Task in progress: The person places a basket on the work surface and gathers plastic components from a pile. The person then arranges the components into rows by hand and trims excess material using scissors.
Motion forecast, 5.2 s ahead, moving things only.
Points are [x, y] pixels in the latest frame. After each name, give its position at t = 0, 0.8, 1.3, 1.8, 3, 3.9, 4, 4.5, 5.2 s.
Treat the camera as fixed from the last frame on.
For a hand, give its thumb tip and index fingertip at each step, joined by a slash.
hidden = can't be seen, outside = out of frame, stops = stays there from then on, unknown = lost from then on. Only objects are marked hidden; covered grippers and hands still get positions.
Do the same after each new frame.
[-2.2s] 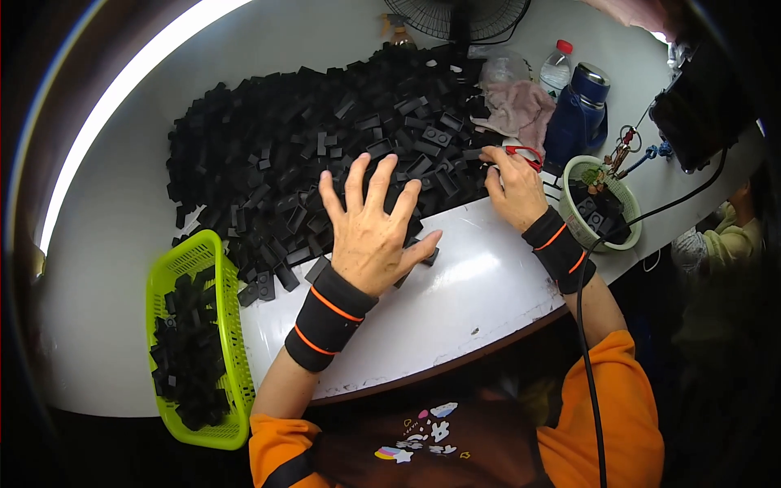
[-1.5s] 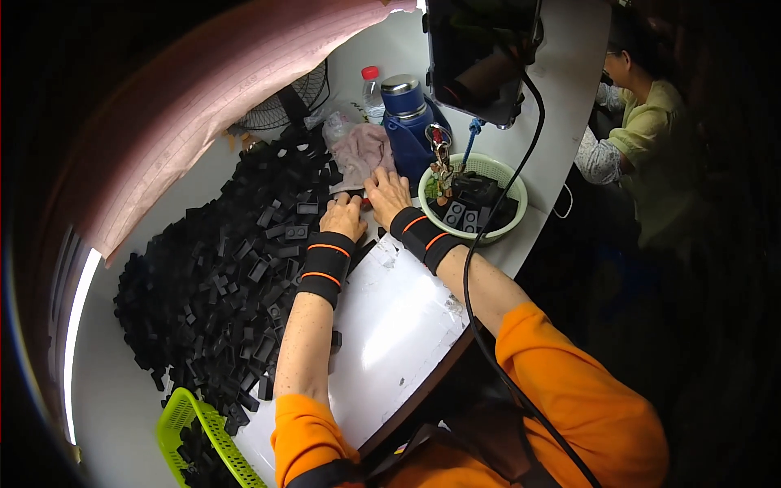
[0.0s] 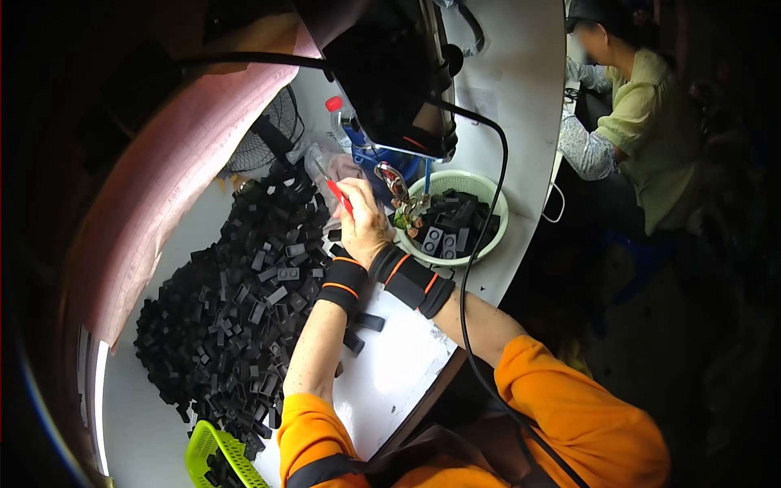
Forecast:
red-handled scissors: [338, 195] [356, 176] [351, 176] [344, 184] [359, 186] [328, 248] stops
left hand: [359, 202]/[351, 186] [413, 208]/[409, 194] [364, 212]/[352, 201] [380, 237]/[376, 218] [269, 342]/[265, 330] [332, 416]/[295, 393] [332, 413]/[286, 390] [376, 401]/[311, 354] [368, 395]/[333, 371]
right hand: [344, 202]/[338, 186] [367, 178]/[358, 165] [364, 177]/[355, 167] [357, 186]/[347, 175] [357, 216]/[352, 208] [327, 262]/[327, 258] [322, 315]/[317, 308] [340, 374]/[322, 367] [340, 236]/[337, 234]

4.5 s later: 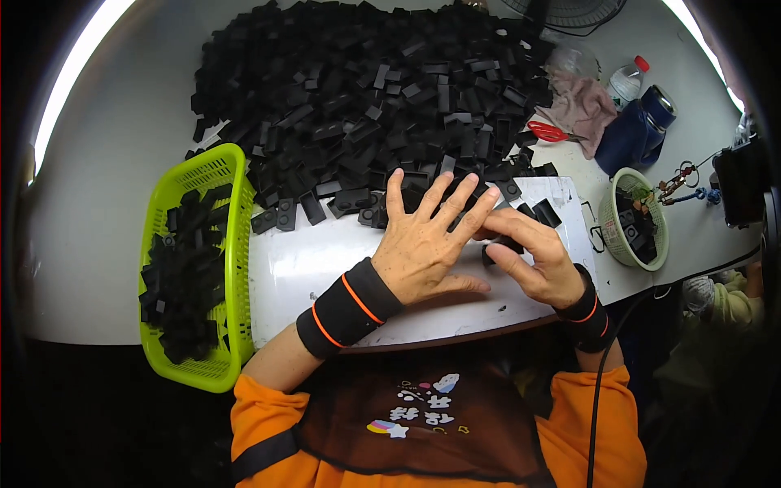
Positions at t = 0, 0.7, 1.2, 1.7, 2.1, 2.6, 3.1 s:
left hand: [485, 288]/[492, 191] [475, 274]/[464, 221] [469, 273]/[461, 221] [471, 262]/[463, 212] [458, 230]/[434, 153] [442, 324]/[421, 231] [397, 269]/[389, 230]
right hand: [499, 236]/[489, 213] [559, 133]/[555, 128] [602, 151]/[597, 131] [505, 154]/[535, 136] [482, 152]/[497, 132] [446, 320]/[445, 238] [463, 261]/[456, 221]

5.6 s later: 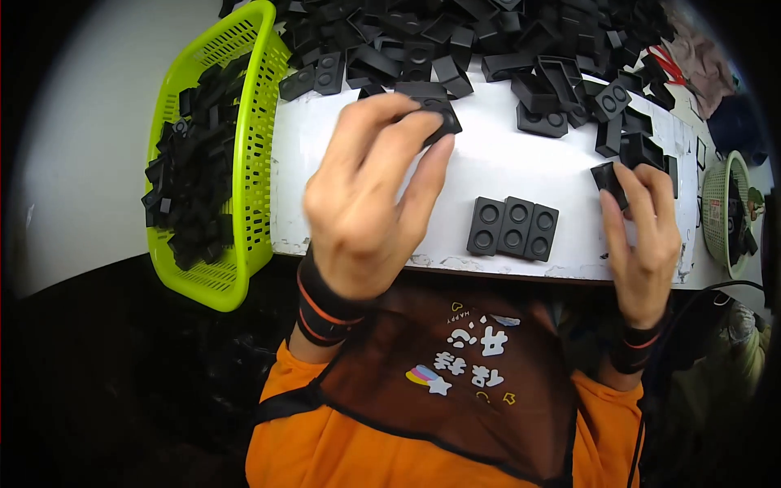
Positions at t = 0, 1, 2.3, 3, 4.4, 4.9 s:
black rectangular plastic cap: [434, 117] hidden hidden [474, 224] [447, 230] [463, 239]
black rectangular plastic cap: [486, 226] hidden [529, 222] hidden [492, 217] [492, 217]
black rectangular plastic cap: [515, 227] [541, 227] [555, 232] [512, 221] [523, 214] [523, 214]
black rectangular plastic cap: [542, 232] [571, 245] [568, 241] [536, 238] [554, 218] [554, 218]
black rectangular plastic cap: hidden hidden hidden [560, 238] [562, 242] [577, 230]
black rectangular plastic cap: hidden hidden [643, 165] [588, 237] [586, 244] [597, 241]
left hand: [428, 140]/[425, 111] [544, 277]/[561, 197] [535, 270]/[573, 203] [526, 276]/[544, 193] [441, 269]/[434, 218] [464, 211]/[465, 183]
right hand: [615, 194]/[624, 168] [656, 163]/[662, 132] [708, 238]/[727, 219] [571, 249]/[601, 213] [588, 276]/[633, 217] [601, 232]/[602, 214]

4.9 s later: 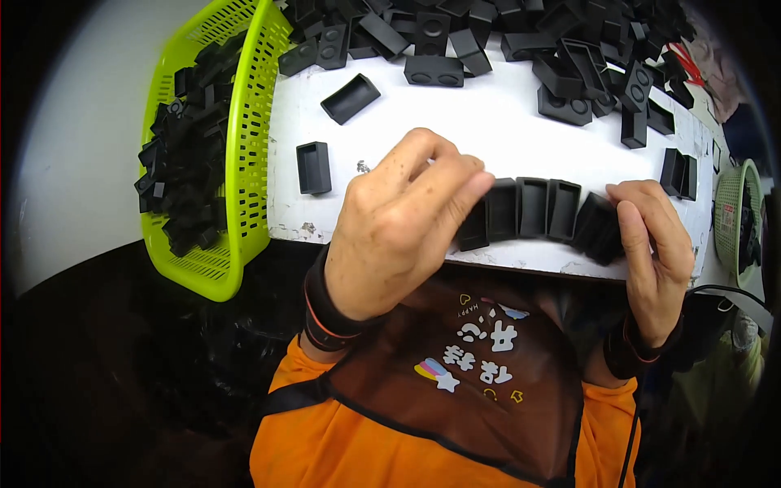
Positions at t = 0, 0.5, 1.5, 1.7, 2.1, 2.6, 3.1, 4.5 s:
red-handled scissors: [685, 62] [685, 62] [685, 62] [685, 62] [685, 62] [685, 62] [685, 62] [641, 31]
black rectangular plastic cap: [472, 227] [485, 227] [526, 219] [498, 224] [484, 206] [467, 187] [500, 151] [538, 140]
black rectangular plastic cap: [502, 210] [502, 210] hidden hidden hidden [490, 208] [471, 200] [471, 200]
black rectangular plastic cap: [531, 207] [531, 207] hidden hidden [471, 203] [494, 199] stops
black rectangular plastic cap: [589, 222] [591, 220] [591, 220] [591, 220] [591, 220] [583, 217] [553, 214] [553, 214]
black rectangular plastic cap: [609, 234] [650, 235] [565, 208] [622, 221] [535, 211] stops
left hand: [474, 198]/[475, 168] [483, 275]/[474, 187] [491, 260]/[516, 174] [455, 258]/[509, 176] [461, 247]/[496, 129] [506, 257]/[513, 159] [505, 180]/[509, 70] [549, 203]/[519, 90]
right hand: [614, 225]/[615, 206] [621, 265]/[663, 199] [562, 244]/[598, 174] [617, 248]/[631, 180] [553, 256]/[540, 153] [562, 250]/[594, 173] [696, 82]/[705, 60] [657, 22]/outside

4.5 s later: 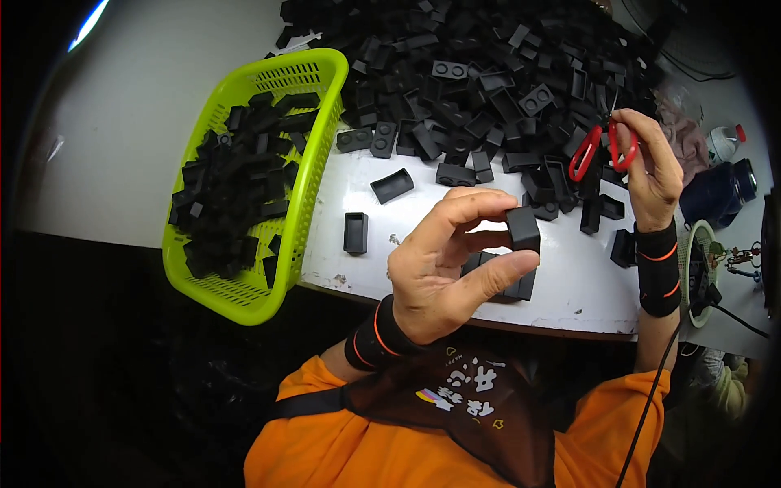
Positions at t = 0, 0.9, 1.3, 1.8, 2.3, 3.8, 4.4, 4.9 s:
red-handled scissors: [607, 139] [593, 166] [600, 179] [602, 289] [572, 288] [655, 182] [656, 180] [634, 255]
black rectangular plastic cap: [522, 231] [500, 240] [519, 233] [528, 236] [547, 256] [468, 277] [515, 269] [504, 252]
left hand: [526, 268]/[516, 203] [475, 245]/[491, 171] [518, 260]/[507, 210] [523, 258]/[517, 216] [532, 273]/[538, 247] [471, 298]/[462, 263] [507, 289]/[509, 253] [501, 273]/[492, 239]
right hand: [618, 133]/[619, 112] [595, 154]/[598, 157] [593, 168]/[602, 150] [571, 281]/[609, 233] [530, 312]/[583, 252] [669, 187]/[672, 176] [654, 180]/[653, 150] [603, 246]/[644, 198]

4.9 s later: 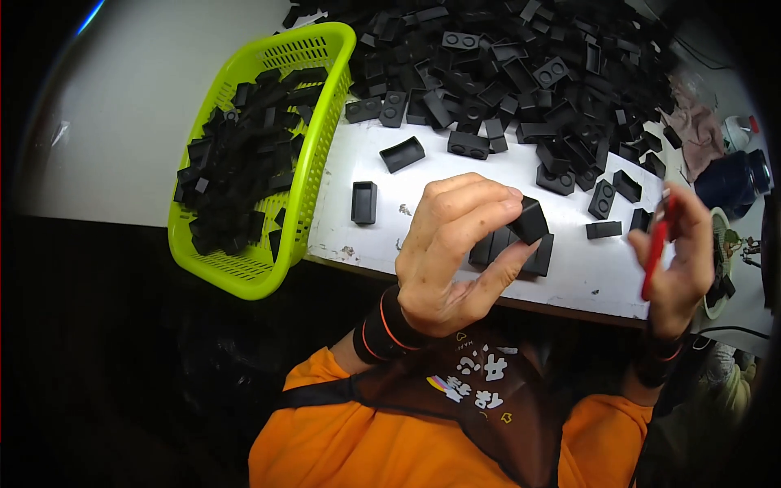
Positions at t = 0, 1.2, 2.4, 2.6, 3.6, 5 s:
red-handled scissors: [659, 239] [692, 158] [672, 176] stops
black rectangular plastic cap: [527, 220] [470, 223] [500, 249] [493, 288] hidden hidden
black rectangular plastic cap: [481, 249] [481, 249] [481, 249] [515, 283] hidden hidden
black rectangular plastic cap: [499, 245] [499, 245] [499, 245] [531, 287] hidden hidden
black rectangular plastic cap: [524, 244] [524, 244] [524, 244] [545, 289] hidden hidden
black rectangular plastic cap: [543, 255] [543, 255] [572, 259] [571, 295] hidden hidden
black rectangular plastic cap: [537, 255] [537, 255] [537, 255] [559, 294] hidden hidden
left hand: [523, 245]/[515, 203] [470, 240]/[459, 202] [502, 276]/[500, 236] [494, 309]/[490, 278] [359, 224]/[384, 173] [471, 186]/[487, 146]
right hand: [627, 228]/[670, 180] [689, 158]/[693, 151] [567, 282]/[589, 252] [564, 320]/[590, 291] [610, 239]/[624, 203] [579, 215]/[578, 195]

